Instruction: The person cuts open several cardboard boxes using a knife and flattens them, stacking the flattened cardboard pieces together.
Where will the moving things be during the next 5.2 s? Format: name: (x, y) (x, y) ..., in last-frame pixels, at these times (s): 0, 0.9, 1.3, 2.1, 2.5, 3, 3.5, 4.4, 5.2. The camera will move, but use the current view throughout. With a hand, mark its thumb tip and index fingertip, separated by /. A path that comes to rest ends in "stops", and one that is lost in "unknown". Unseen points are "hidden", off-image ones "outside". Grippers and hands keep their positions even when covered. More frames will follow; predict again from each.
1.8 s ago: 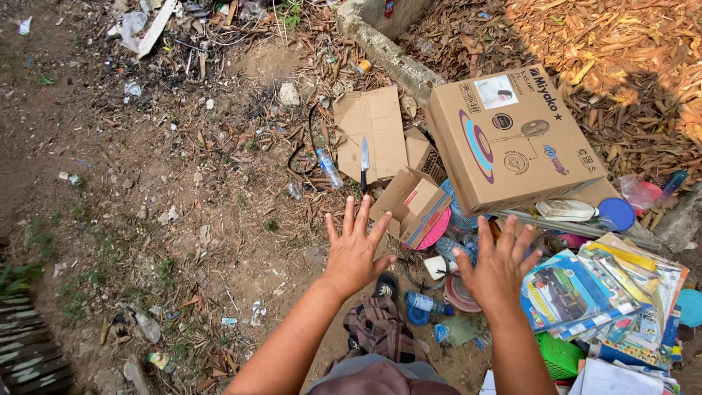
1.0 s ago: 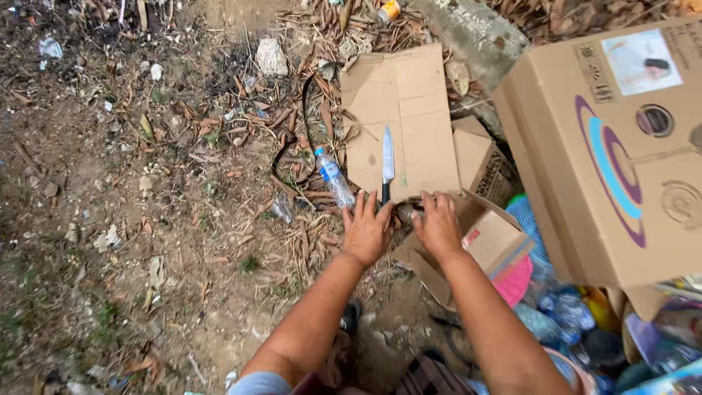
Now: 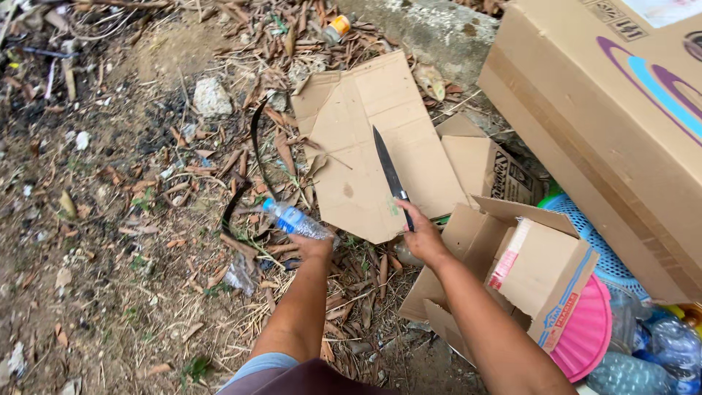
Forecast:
kitchen knife with black handle: (392, 178) hidden outside outside outside outside outside hidden outside
clear water bottle with blue cap and label: (296, 222) outside outside outside stops
small YUMI cardboard box: (510, 280) (510, 280) (525, 265) (546, 212) (524, 163) (502, 158) (521, 169) (542, 176) (516, 167)
left hand: (332, 238)/(289, 235) outside (598, 298)/(533, 238) (513, 212)/(561, 186) (496, 150)/(464, 111) (504, 174)/(493, 136) (503, 172)/(507, 152) (514, 188)/(531, 160) (499, 175)/(503, 173)
right hand: (408, 234)/(398, 203) outside outside outside (604, 183)/(630, 195) (575, 179)/(582, 192) outside/(699, 217) outside/(661, 229) (559, 269)/(574, 219)

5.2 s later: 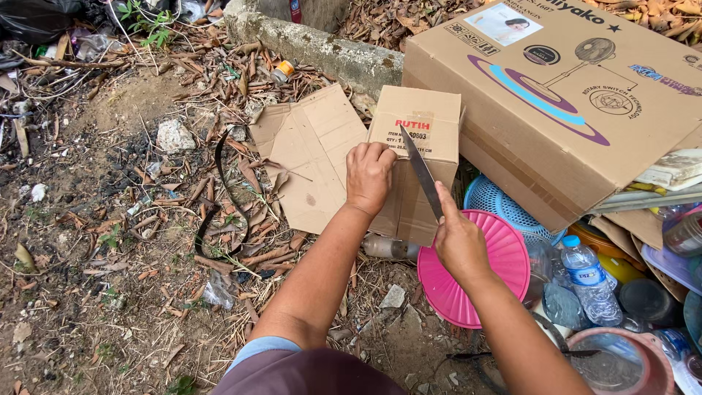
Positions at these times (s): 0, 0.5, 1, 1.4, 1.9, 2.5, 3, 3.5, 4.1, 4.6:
kitchen knife with black handle: (427, 184) (420, 152) (402, 213) (374, 176) (351, 145) (380, 168) (431, 226) (441, 231) (422, 241) (435, 227)
small YUMI cardboard box: (414, 162) (405, 151) (365, 164) (360, 163) (362, 162) (376, 168) (387, 176) (375, 164) (374, 166) (358, 172)
left hand: (391, 162)/(393, 160) (395, 164)/(402, 157) (339, 159)/(330, 130) (341, 184)/(311, 159) (335, 159)/(307, 127) (326, 144)/(328, 140) (328, 168)/(327, 145) (384, 206)/(398, 191) (381, 205)/(385, 209) (369, 176)/(344, 186)
right hand: (444, 222)/(443, 184) (426, 201)/(430, 161) (426, 250)/(408, 216) (401, 200)/(381, 175) (375, 158)/(356, 141) (392, 174)/(383, 166) (460, 256)/(439, 227) (454, 241)/(437, 219) (430, 251)/(419, 229) (445, 242)/(427, 224)

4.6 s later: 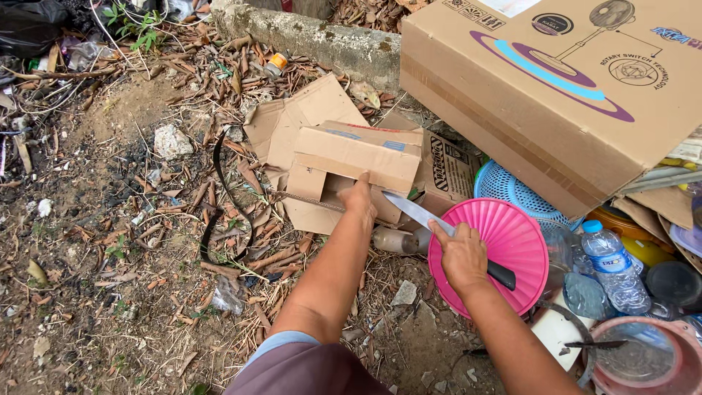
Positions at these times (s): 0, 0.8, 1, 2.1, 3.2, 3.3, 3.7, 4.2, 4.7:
kitchen knife with black handle: (439, 226) (444, 215) (443, 204) (462, 127) (449, 189) (476, 163) (539, 175) (534, 177) (482, 173)
small YUMI cardboard box: (354, 170) (345, 178) (344, 173) (363, 153) (370, 217) (376, 207) (391, 188) (382, 193) (255, 141)
left hand: (366, 174)/(341, 186) (366, 158)/(360, 163) (360, 154)/(361, 158) (414, 215)/(415, 204) (325, 179)/(312, 165) (318, 172)/(315, 154) (311, 194)/(329, 180) (319, 234)/(303, 213) (232, 215)/(225, 210)
right hand: (450, 242)/(430, 223) (452, 237)/(460, 222) (456, 233)/(459, 230) (447, 156)/(457, 166) (444, 216)/(431, 202) (466, 199)/(455, 184) (505, 189)/(496, 172) (487, 202)/(492, 187) (453, 181)/(453, 164)

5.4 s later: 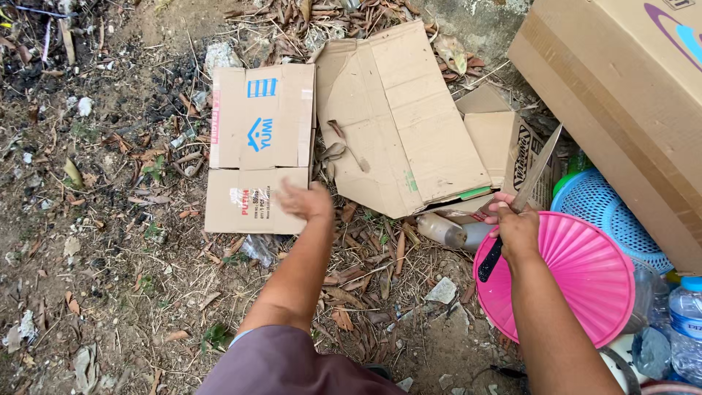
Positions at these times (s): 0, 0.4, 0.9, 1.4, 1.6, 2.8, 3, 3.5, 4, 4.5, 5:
kitchen knife with black handle: (523, 197) (547, 217) (555, 189) (564, 159) (545, 167) (358, 198) (364, 191) (402, 165) (389, 176) (378, 214) (377, 205)
small YUMI cardboard box: (261, 148) (261, 148) (261, 148) (261, 148) (261, 148) hidden hidden (252, 157) (5, 146) (320, 118) (333, 133)
flat cardboard sheet with green print: (397, 118) (400, 109) (430, 73) (412, 105) (392, 104) (273, 143) (274, 134) (350, 85) (328, 92) (282, 120) (254, 102)
left hand: (312, 189)/(282, 184) (377, 180)/(362, 182) (418, 148)/(401, 119) (311, 132)/(315, 123) (277, 146)/(285, 135) (240, 216)/(244, 216) (240, 210)/(232, 214) (260, 204)/(253, 219) (12, 210)/outside (266, 163)/(255, 159) (278, 188)/(266, 193)
right hand: (499, 205)/(496, 195) (522, 224)/(518, 216) (478, 162)/(508, 155) (534, 177)/(534, 165) (512, 180)/(514, 169) (343, 216)/(347, 206) (350, 211)/(351, 199) (376, 170)/(389, 160) (364, 188)/(374, 177) (357, 224)/(363, 213) (365, 213)/(367, 202)

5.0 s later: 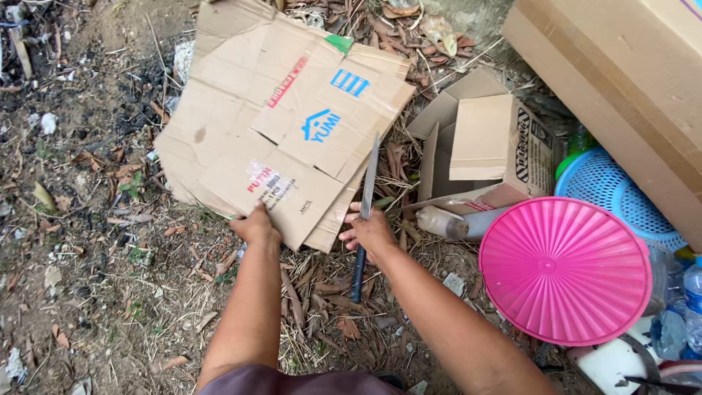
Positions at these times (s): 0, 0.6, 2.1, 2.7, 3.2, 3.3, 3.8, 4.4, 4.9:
kitchen knife with black handle: (366, 211) (481, 172) outside (579, 172) (524, 261) (538, 263) (587, 272) (596, 271) (650, 268)
small YUMI cardboard box: (307, 143) (304, 163) stops
cardboard box with red FRAGILE tape: (483, 148) (479, 139) (464, 100) (465, 222) (490, 211) (489, 208) (484, 201) (476, 194) (487, 200)
left hand: (258, 202)/(247, 209) (333, 194)/(300, 170) (334, 95)/(332, 94) (428, 209)/(406, 156) (448, 198)/(452, 174) (444, 197)/(455, 172) (437, 195)/(452, 164) (425, 227)/(439, 166) (444, 233)/(459, 178)
right hand: (353, 221)/(355, 209) (498, 179)/(492, 170) (674, 195)/(690, 179) (556, 194)/(574, 193) (546, 278)/(521, 248) (562, 274)/(523, 246) (550, 263)/(515, 232) (529, 255)/(505, 229) (589, 253)/(571, 235)

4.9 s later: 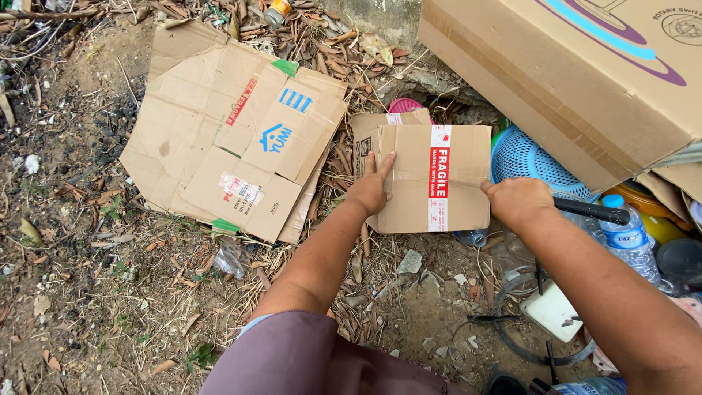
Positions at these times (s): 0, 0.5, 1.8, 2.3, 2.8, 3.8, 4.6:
kitchen knife with black handle: (543, 200) (537, 219) (515, 198) (515, 202) (535, 226) (535, 179) (518, 158)
cardboard box with red FRAGILE tape: (428, 176) (424, 171) (399, 165) (401, 193) (387, 185) (390, 162) (370, 87)
left hand: (387, 200)/(393, 153) (378, 186)/(397, 162) (410, 223)/(402, 173) (403, 245)/(402, 200) (385, 234)/(389, 190) (397, 203)/(387, 171) (313, 90)/(322, 82)
right hand: (498, 196)/(486, 187) (510, 203)/(499, 193) (483, 195)/(481, 173) (513, 207)/(504, 178) (550, 231)/(534, 222) (537, 196)/(536, 179) (494, 192)/(505, 166)

